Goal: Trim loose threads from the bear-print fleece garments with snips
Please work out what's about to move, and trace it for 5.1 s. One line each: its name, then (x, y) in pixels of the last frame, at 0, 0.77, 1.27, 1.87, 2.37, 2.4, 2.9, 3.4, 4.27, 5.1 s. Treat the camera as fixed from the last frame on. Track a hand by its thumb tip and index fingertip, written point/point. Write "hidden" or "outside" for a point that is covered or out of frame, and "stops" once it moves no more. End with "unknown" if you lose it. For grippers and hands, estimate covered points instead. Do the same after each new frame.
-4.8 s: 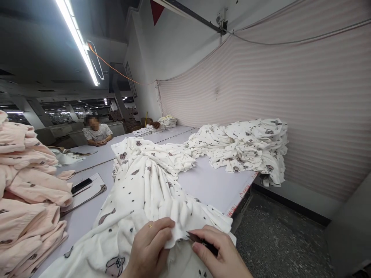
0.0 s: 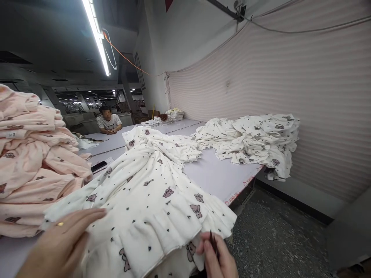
black thread snips: (213, 244) (195, 238) (191, 233) (187, 228) (189, 224) (188, 225) (191, 220) (210, 213) (188, 196) (169, 219)
white bear-print fleece garment: (145, 201) (152, 198) (148, 198) (149, 193) (149, 192) (149, 192) (150, 191) (155, 193) (152, 195) (143, 192)
left hand: (110, 228)/(120, 214) (160, 229)/(163, 234) (158, 231)/(164, 241) (169, 220)/(169, 213) (171, 216)/(172, 216) (171, 216)/(174, 216) (181, 221)/(184, 221) (162, 186)/(157, 183) unknown
right hand: (206, 233)/(199, 230) (182, 232)/(179, 233) unknown

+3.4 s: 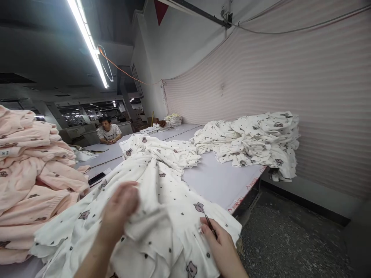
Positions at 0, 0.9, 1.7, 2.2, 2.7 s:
black thread snips: (210, 226) (184, 209) (163, 237) (164, 234) (168, 234)
white bear-print fleece garment: (148, 207) (143, 210) (134, 207) stops
right hand: (203, 222)/(200, 220) (174, 207)/(176, 215) (159, 239)/(155, 227) (156, 232)/(152, 232) (158, 235)/(155, 226)

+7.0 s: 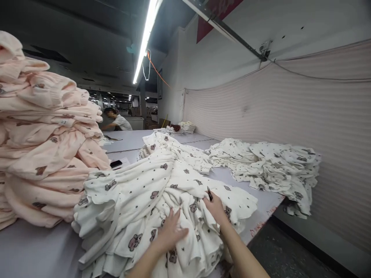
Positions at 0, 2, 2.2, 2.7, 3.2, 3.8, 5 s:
black thread snips: (209, 194) (229, 270) (221, 264) (199, 263) (201, 263) (200, 266) (201, 246)
white bear-print fleece garment: (165, 193) (166, 200) (166, 202) (164, 202) (158, 202) (158, 201) (160, 196)
left hand: (183, 224)/(177, 208) (143, 220)/(148, 210) (189, 253)/(197, 235) (159, 244)/(162, 250) (163, 251)/(170, 256) (168, 248)/(175, 256) (187, 231)/(186, 233)
right hand: (202, 191)/(203, 192) (214, 254)/(212, 243) (209, 257)/(208, 245) (194, 259)/(190, 248) (193, 265)/(189, 251) (193, 264)/(186, 253) (193, 241)/(189, 232)

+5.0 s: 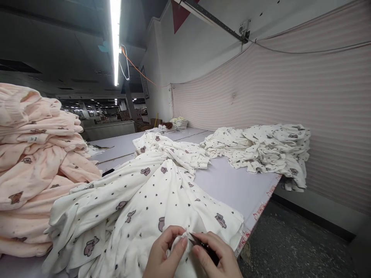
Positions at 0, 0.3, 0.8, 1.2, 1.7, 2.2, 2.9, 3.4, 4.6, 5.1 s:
black thread snips: (204, 246) (205, 246) (212, 241) (222, 225) (216, 237) (210, 239) (199, 231) (198, 229) (209, 220) (213, 220)
white bear-print fleece garment: (154, 202) (156, 201) (157, 201) (156, 200) (158, 198) (155, 199) (152, 200) (150, 197) stops
left hand: (187, 235)/(187, 236) (189, 237)/(188, 238) (184, 229)/(183, 229) (198, 228)/(199, 222) (187, 212)/(188, 216) (171, 236)/(178, 241) (177, 231)/(181, 230) (182, 225)/(185, 221) (168, 202)/(171, 202) (199, 245)/(197, 228)
right hand: (194, 243)/(190, 234) (193, 242)/(189, 235) (203, 232)/(198, 233) (216, 224)/(213, 223) (207, 237)/(210, 223) (205, 240)/(201, 237) (198, 236)/(192, 230) (192, 227)/(187, 224) (199, 215)/(196, 223) (204, 213)/(205, 220)

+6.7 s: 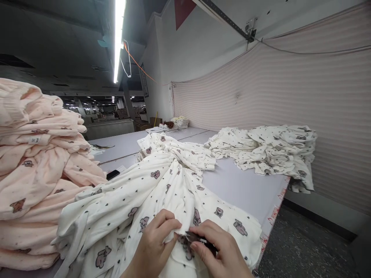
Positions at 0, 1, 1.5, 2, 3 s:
black thread snips: (201, 242) (202, 245) (207, 243) (204, 236) (210, 225)
left hand: (172, 230)/(180, 230) (175, 232)/(186, 231) (178, 231)/(187, 232) (181, 230)/(189, 230) (193, 222)/(192, 218)
right hand: (195, 240)/(188, 232) (199, 243)/(193, 233) (198, 241)/(192, 235) (198, 233)/(195, 227) (198, 218)/(196, 225)

